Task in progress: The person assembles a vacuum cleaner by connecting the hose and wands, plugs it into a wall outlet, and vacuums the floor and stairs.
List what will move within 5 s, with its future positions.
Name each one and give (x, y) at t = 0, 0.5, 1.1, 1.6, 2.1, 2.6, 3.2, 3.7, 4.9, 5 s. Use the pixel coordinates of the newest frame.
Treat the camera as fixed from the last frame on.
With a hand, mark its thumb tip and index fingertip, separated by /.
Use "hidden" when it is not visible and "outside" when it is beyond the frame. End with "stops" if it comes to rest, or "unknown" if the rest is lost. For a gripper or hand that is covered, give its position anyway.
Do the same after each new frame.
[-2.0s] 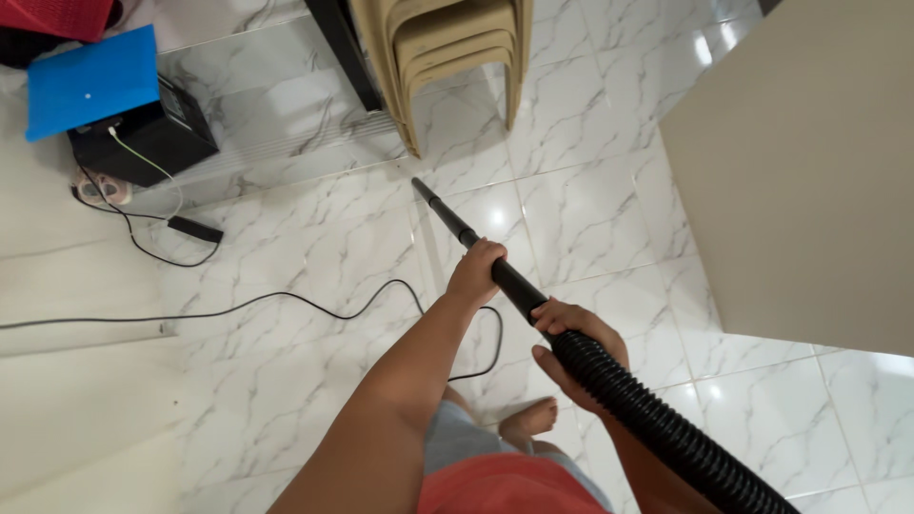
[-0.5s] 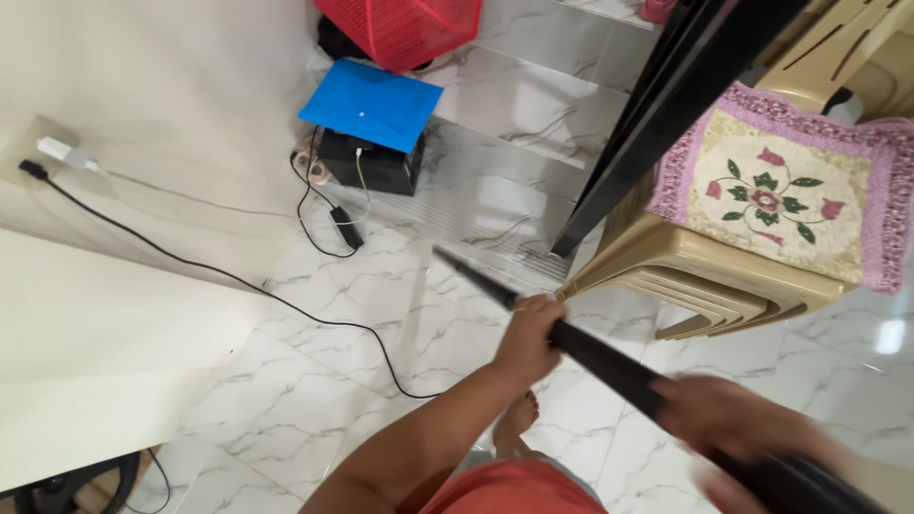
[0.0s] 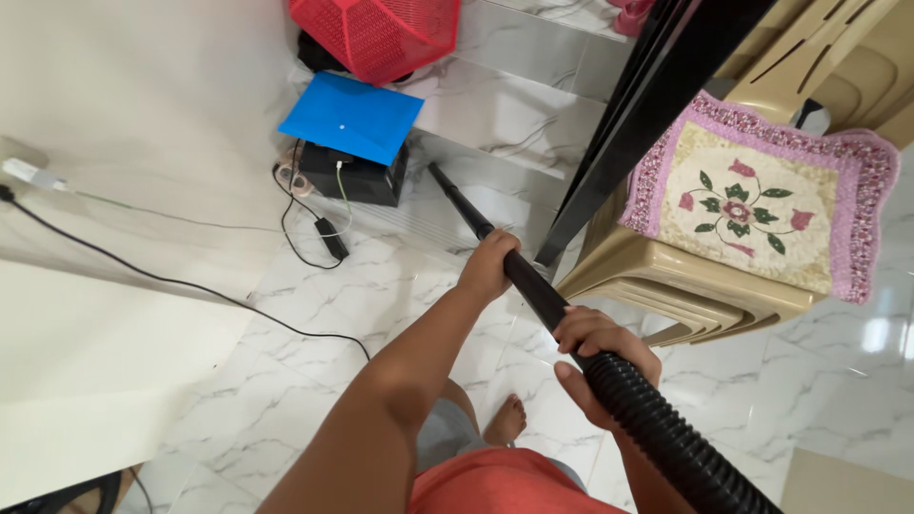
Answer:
left hand: (522, 267)/(524, 252) (442, 243)/(439, 229) (474, 260)/(494, 242) (416, 155)/(411, 131) (480, 164)/(478, 142) (465, 161)/(463, 138) (429, 167)/(421, 142) (519, 265)/(513, 246) (422, 275)/(418, 264) (408, 271)/(405, 262)
right hand: (569, 366)/(595, 353) (435, 300)/(449, 281) (356, 208)/(369, 174) (230, 186)/(237, 147) (291, 162)/(301, 177) (308, 173)/(316, 189) (261, 182)/(271, 192) (500, 298)/(529, 324) (400, 304)/(406, 300) (360, 273)/(372, 273)

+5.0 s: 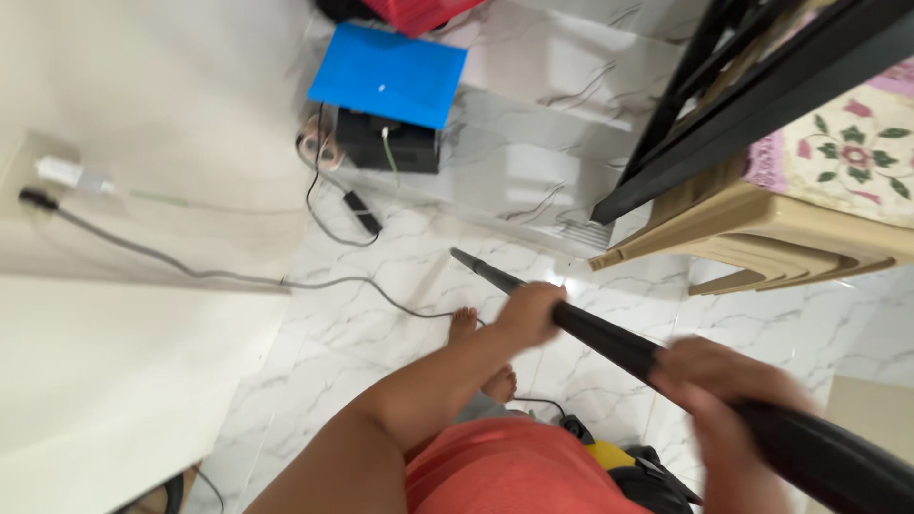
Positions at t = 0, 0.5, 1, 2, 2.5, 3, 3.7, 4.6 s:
left hand: (558, 319)/(557, 310) (447, 278)/(450, 252) (397, 262)/(399, 240) (409, 313)/(414, 298) (370, 262)/(364, 250) (338, 278)/(335, 263) (325, 326)/(318, 311) (371, 298)/(372, 282)
right hand: (688, 401)/(704, 403) (488, 307)/(496, 305) (421, 301)/(427, 299) (438, 356)/(440, 355) (328, 331)/(327, 327) (309, 325)/(310, 318) (283, 380)/(280, 369) (322, 352)/(321, 348)

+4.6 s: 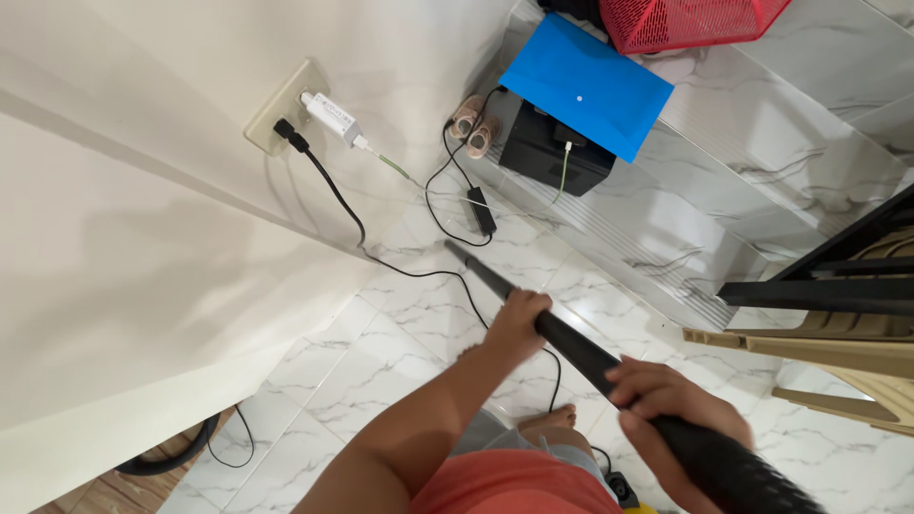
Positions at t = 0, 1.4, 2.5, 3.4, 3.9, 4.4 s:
left hand: (540, 328)/(547, 313) (488, 266)/(491, 256) (579, 321)/(587, 307) (521, 278)/(528, 262) (629, 345)/(631, 332) (618, 369)/(631, 353)
right hand: (616, 413)/(631, 413) (514, 349)/(524, 346) (663, 411)/(685, 418) (563, 365)/(579, 364) (723, 432)/(746, 438) (734, 484)/(759, 487)

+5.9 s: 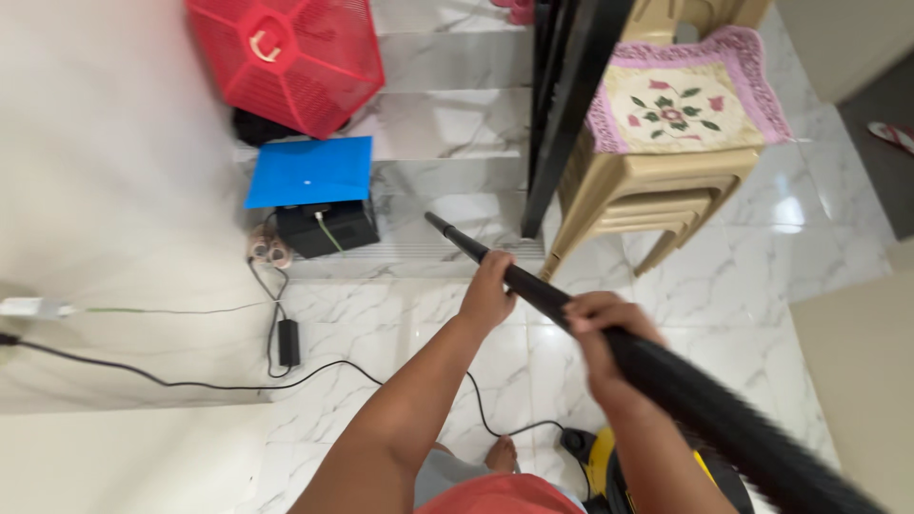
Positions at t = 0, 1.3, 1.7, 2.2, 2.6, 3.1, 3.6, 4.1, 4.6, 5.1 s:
left hand: (514, 287)/(515, 262) outside outside outside outside outside outside outside outside outside
right hand: (574, 319)/(592, 323) outside outside outside outside outside outside outside outside outside

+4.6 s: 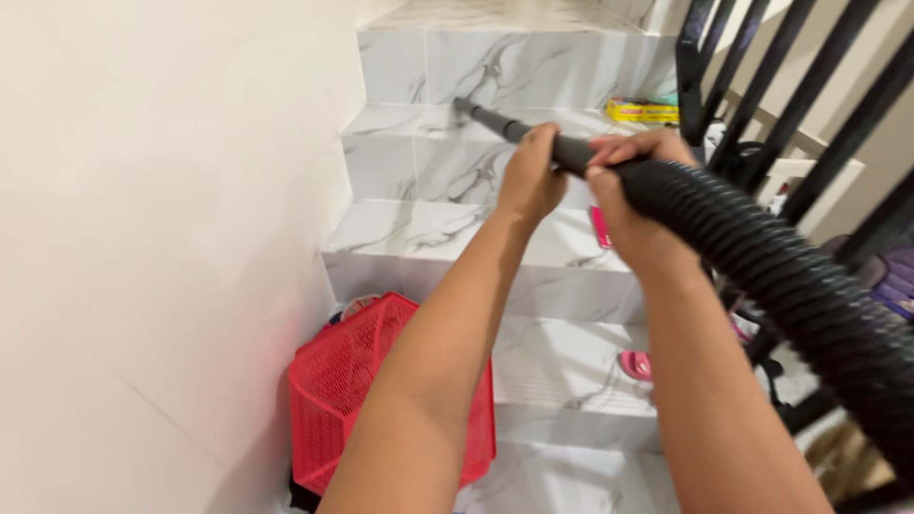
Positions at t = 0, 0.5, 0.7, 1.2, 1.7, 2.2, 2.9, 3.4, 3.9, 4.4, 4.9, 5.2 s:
left hand: (555, 162)/(555, 124) (556, 176)/(544, 157) (495, 176)/(480, 155) (456, 172)/(444, 148) (448, 196)/(428, 163) (454, 190)/(439, 162) (748, 216)/(763, 183) (649, 190)/(644, 165) (526, 198)/(529, 164) (472, 264)/(467, 254) (433, 250)/(426, 236) (438, 239)/(433, 228)
right hand: (591, 170)/(617, 157) (573, 198)/(595, 189) (513, 196)/(535, 181) (478, 196)/(500, 178) (432, 211)/(448, 197) (452, 227)/(462, 214) (841, 244)/(886, 243) (666, 222)/(693, 214) (624, 267)/(660, 259) (568, 344)/(608, 345) (476, 321)/(501, 320) (476, 298)/(497, 295)

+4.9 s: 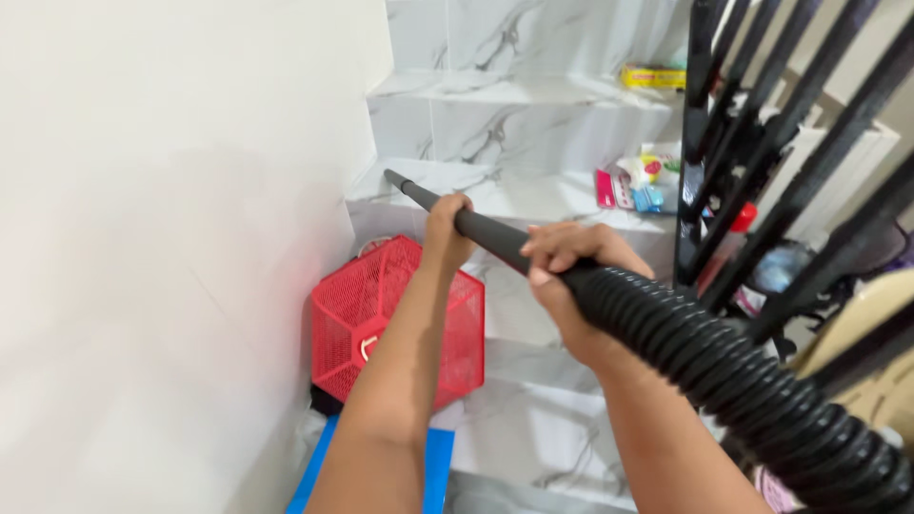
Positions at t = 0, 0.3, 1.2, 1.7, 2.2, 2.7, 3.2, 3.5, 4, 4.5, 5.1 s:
left hand: (471, 216)/(466, 202) (474, 207)/(470, 196) (637, 255)/(635, 243) (670, 273)/(664, 259) (531, 265)/(527, 253) (460, 268)/(457, 258) (677, 301)/(672, 286) (671, 353)/(668, 334) (618, 360)/(613, 343) (723, 380)/(720, 366) (705, 390)/(698, 378)
right hand: (538, 260)/(563, 258) (531, 246)/(553, 242) (751, 329)/(781, 336) (792, 352)/(834, 366) (624, 369)/(660, 375) (556, 364)/(589, 359) outside outside (779, 471)/(824, 487) outside outside

